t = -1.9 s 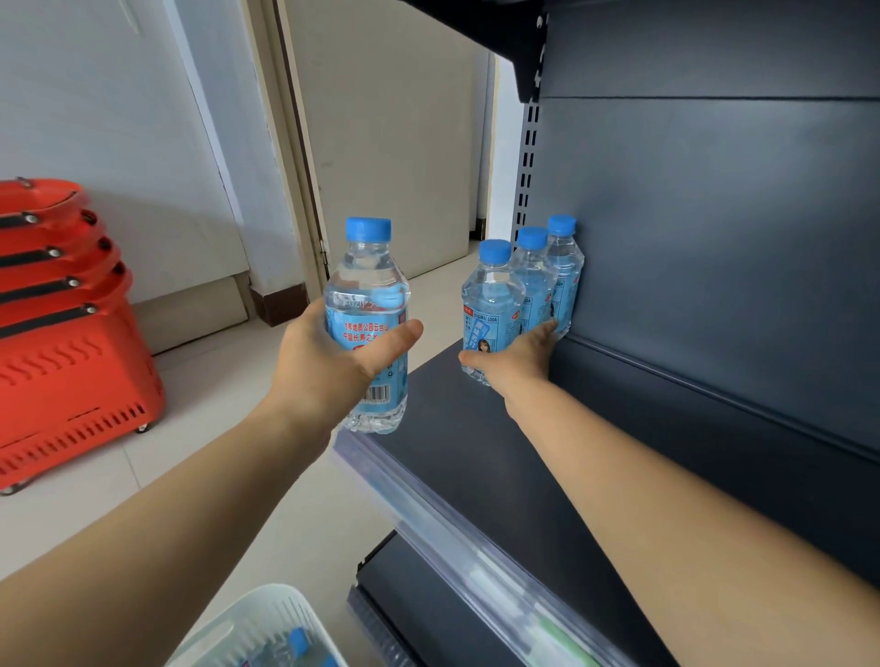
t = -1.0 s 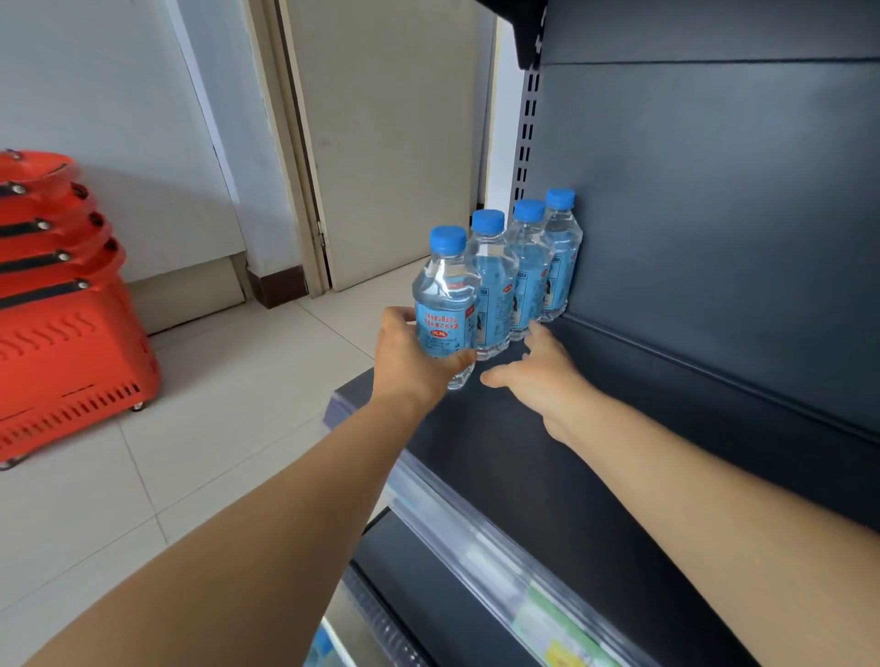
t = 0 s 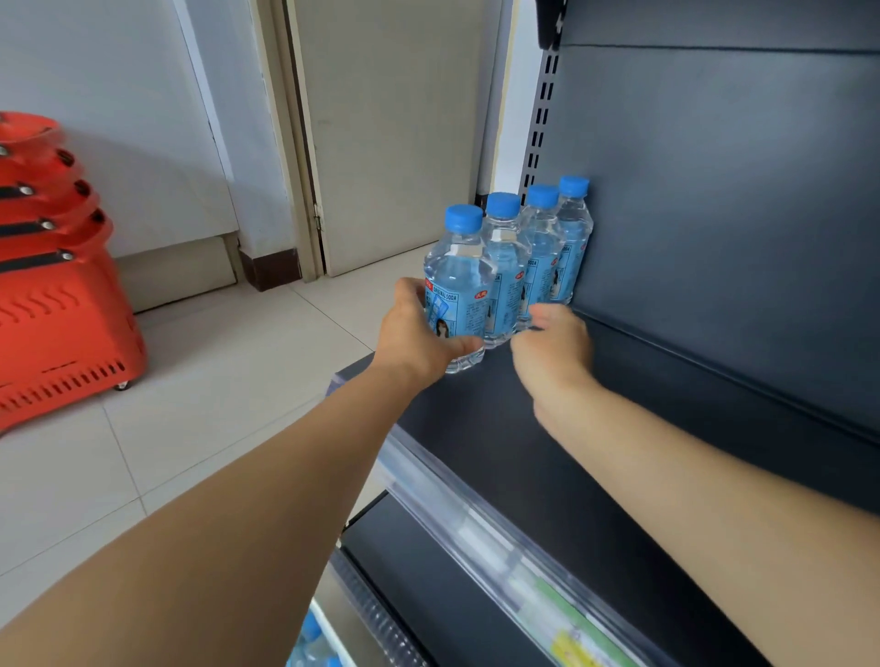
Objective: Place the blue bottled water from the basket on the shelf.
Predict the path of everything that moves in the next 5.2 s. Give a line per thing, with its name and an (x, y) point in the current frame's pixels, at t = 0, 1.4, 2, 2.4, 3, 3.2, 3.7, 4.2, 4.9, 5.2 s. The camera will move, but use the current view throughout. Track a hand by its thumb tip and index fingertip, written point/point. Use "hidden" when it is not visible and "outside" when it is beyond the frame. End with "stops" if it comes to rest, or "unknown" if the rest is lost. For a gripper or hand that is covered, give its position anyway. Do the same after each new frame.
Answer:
blue-label water bottle: hidden outside outside outside outside outside (141, 500) (381, 302) (409, 311) (408, 307)
blue-label water bottle: hidden outside outside outside outside outside (485, 405) (506, 352) (496, 331) (543, 316)
left hand: (478, 339)/(434, 286) (257, 519)/(214, 491) outside outside outside outside (226, 519)/(134, 427) (417, 323)/(359, 275) (437, 350)/(378, 312) (438, 357)/(384, 315)
right hand: (529, 343)/(522, 306) (306, 536)/(292, 462) outside outside outside/(264, 634) (254, 552)/(340, 553) (476, 265)/(517, 262) (462, 294)/(515, 250) (462, 391)/(501, 354) (519, 364)/(556, 333)

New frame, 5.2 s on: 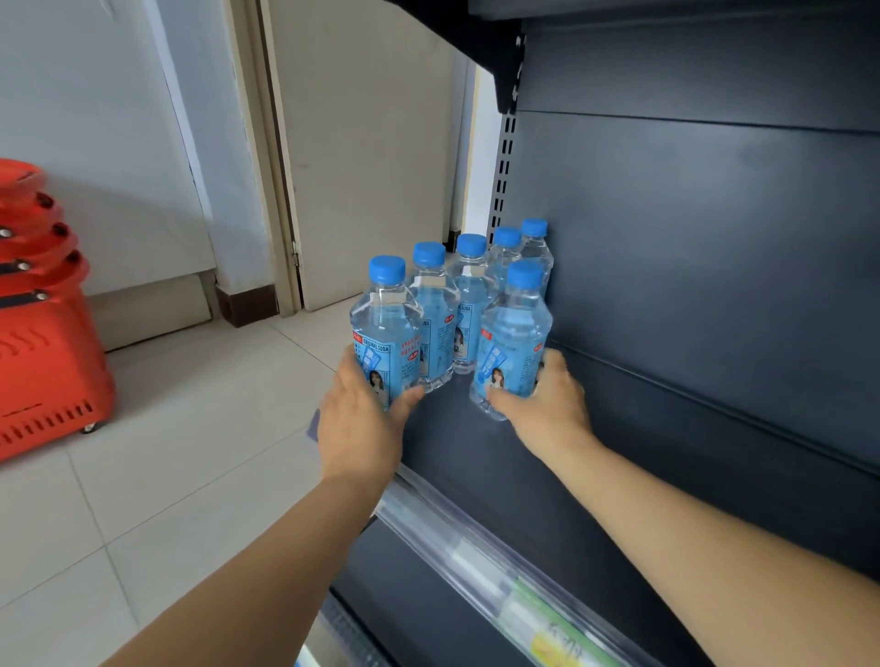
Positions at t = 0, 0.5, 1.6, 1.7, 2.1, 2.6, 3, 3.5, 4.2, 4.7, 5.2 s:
blue-label water bottle: (510, 341) (559, 303) (566, 289) stops
blue-label water bottle: hidden hidden hidden hidden hidden outside outside outside (239, 478) (380, 401) (438, 375)
blue-label water bottle: hidden hidden hidden hidden hidden outside outside outside (571, 487) (560, 422) (548, 397)
left hand: (417, 381)/(366, 345) (414, 383)/(362, 348) (330, 489)/(298, 447) (295, 576)/(270, 535) outside outside outside outside (309, 579)/(233, 491) (406, 458)/(358, 413) (459, 425)/(416, 383)
right hand: (491, 386)/(523, 357) (546, 343)/(571, 326) (424, 420)/(453, 358) (347, 527)/(369, 443) outside outside outside outside (568, 365)/(652, 375) (523, 366)/(558, 356) (533, 453)/(579, 385)

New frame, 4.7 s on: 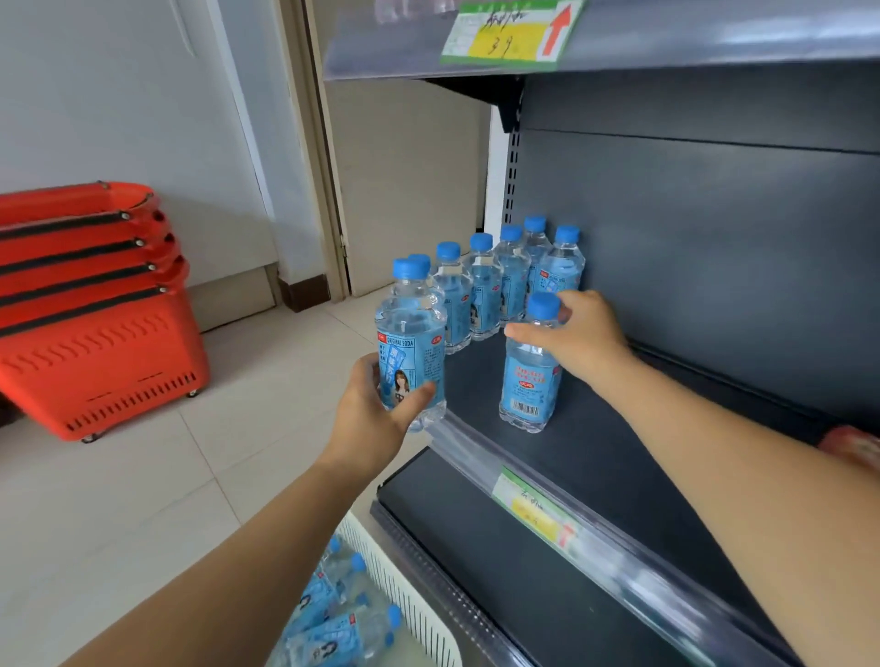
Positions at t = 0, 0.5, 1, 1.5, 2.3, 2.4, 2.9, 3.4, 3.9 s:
blue-label water bottle: (411, 347) (450, 334) (474, 338) (475, 331) (475, 330) (474, 328) (503, 305) (492, 334) (492, 334)
blue-label water bottle: (532, 364) (533, 352) (536, 324) (541, 294) stops
left hand: (428, 382)/(399, 356) (465, 368)/(437, 341) (486, 368)/(450, 343) (487, 365)/(454, 344) (490, 367)/(454, 341) (496, 376)/(459, 337) (422, 384)/(414, 358) (372, 465)/(366, 448) (313, 654)/(311, 607)
right hand: (505, 327)/(534, 321) (520, 390)/(557, 344) (516, 363)/(543, 339) (520, 330)/(557, 314) (466, 358)/(483, 327) (466, 360)/(481, 334) (504, 326)/(520, 313) (437, 362)/(438, 326) (350, 593)/(334, 582)

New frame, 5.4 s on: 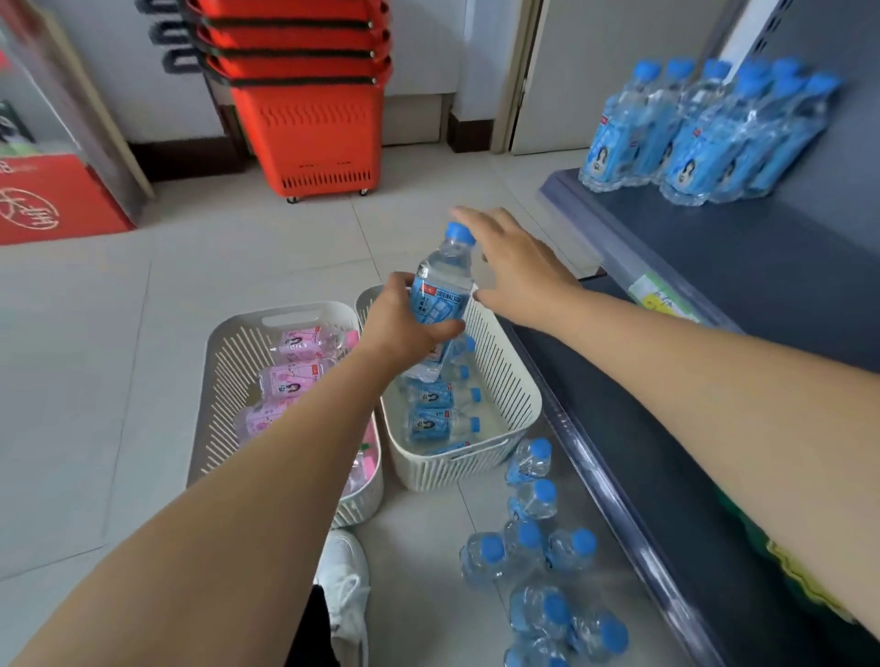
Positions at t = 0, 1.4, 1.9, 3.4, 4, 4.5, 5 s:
blue-label water bottle: (439, 300) (404, 309) (423, 222) (661, 135) (663, 146) (659, 141) (652, 143)
blue-label water bottle: (439, 426) (424, 412) (475, 288) (686, 151) (692, 150) stops
left hand: (463, 322)/(421, 281) (427, 328)/(396, 297) (451, 257)/(409, 211) (684, 176)/(648, 133) (662, 183)/(641, 129) (647, 189)/(626, 144) (637, 190)/(613, 156)
right hand: (481, 291)/(452, 212) (444, 412)/(451, 405) (488, 250)/(489, 245) (661, 174)/(694, 169) (668, 200)/(693, 164) (644, 192)/(699, 164) (659, 182)/(681, 187)

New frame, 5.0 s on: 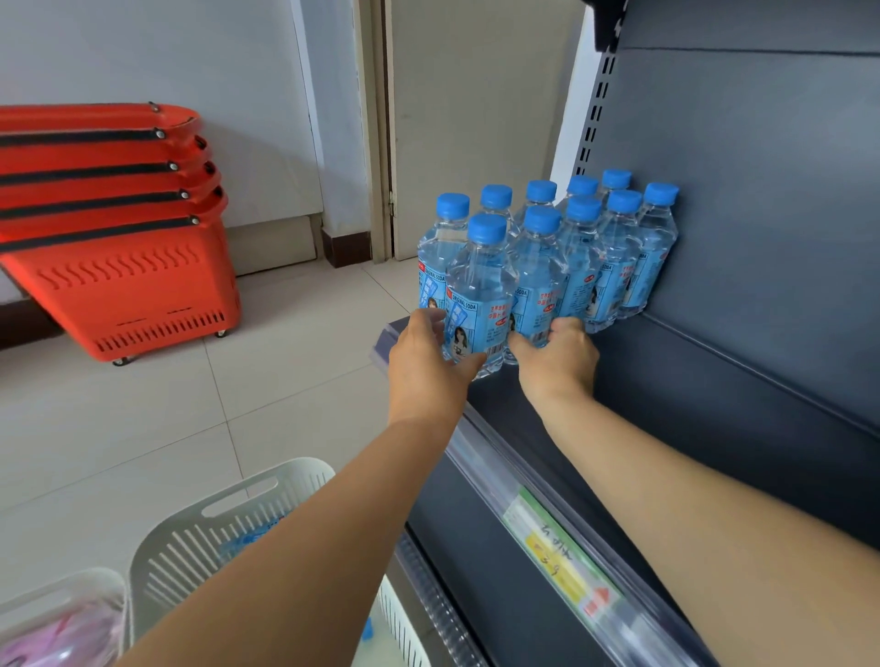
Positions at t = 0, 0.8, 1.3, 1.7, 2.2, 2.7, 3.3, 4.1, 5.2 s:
blue-label water bottle: hidden (285, 533) (285, 533) (285, 533) (272, 541) (209, 492) (206, 495) (125, 447) (562, 352)
blue-label water bottle: hidden (297, 562) (297, 562) (297, 562) (297, 562) (297, 562) (279, 581) (331, 544) (671, 381)
left hand: (482, 352)/(441, 310) (225, 571)/(214, 541) (235, 588)/(239, 535) (249, 602)/(249, 540) (233, 577)/(215, 552) (196, 537)/(169, 524) (200, 537)/(171, 522) (114, 520)/(69, 495) (620, 397)/(570, 352)
right hand: (511, 329)/(541, 328) (262, 543)/(269, 509) (289, 609)/(278, 541) (301, 590)/(277, 554) (268, 546)/(225, 511) (286, 565)/(264, 514) (263, 618)/(275, 558) (371, 579)/(354, 496) (624, 438)/(665, 403)

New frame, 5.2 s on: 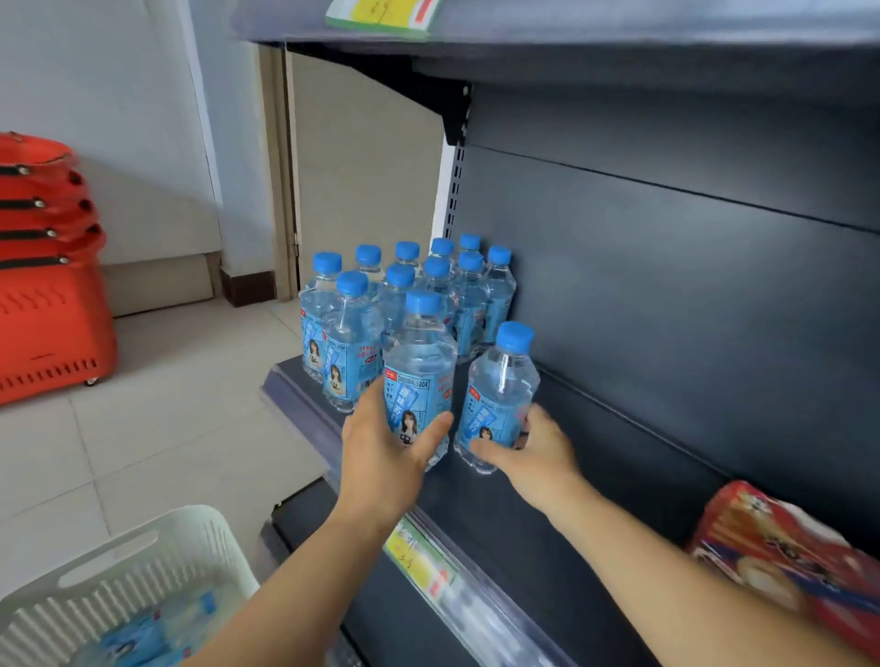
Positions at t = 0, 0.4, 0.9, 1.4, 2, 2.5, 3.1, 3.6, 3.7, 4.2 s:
blue-label water bottle: (417, 381) (436, 364) (439, 358) (451, 359) (489, 326) (475, 326) hidden hidden hidden hidden
blue-label water bottle: (495, 399) (525, 332) (516, 316) (510, 316) (510, 316) (510, 316) hidden hidden hidden hidden
left hand: (451, 413)/(416, 381) (458, 403)/(412, 359) (463, 396)/(414, 362) (464, 426)/(415, 346) (464, 412)/(416, 350) (382, 431)/(370, 395) outside outside/(165, 666) outside outside/(141, 666)
right hand: (467, 448)/(498, 417) (507, 366)/(535, 352) (499, 348)/(535, 344) (445, 396)/(458, 369) (478, 352)/(497, 348) (438, 365)/(445, 343) outside/(179, 658) outside outside (153, 663)/(160, 636)

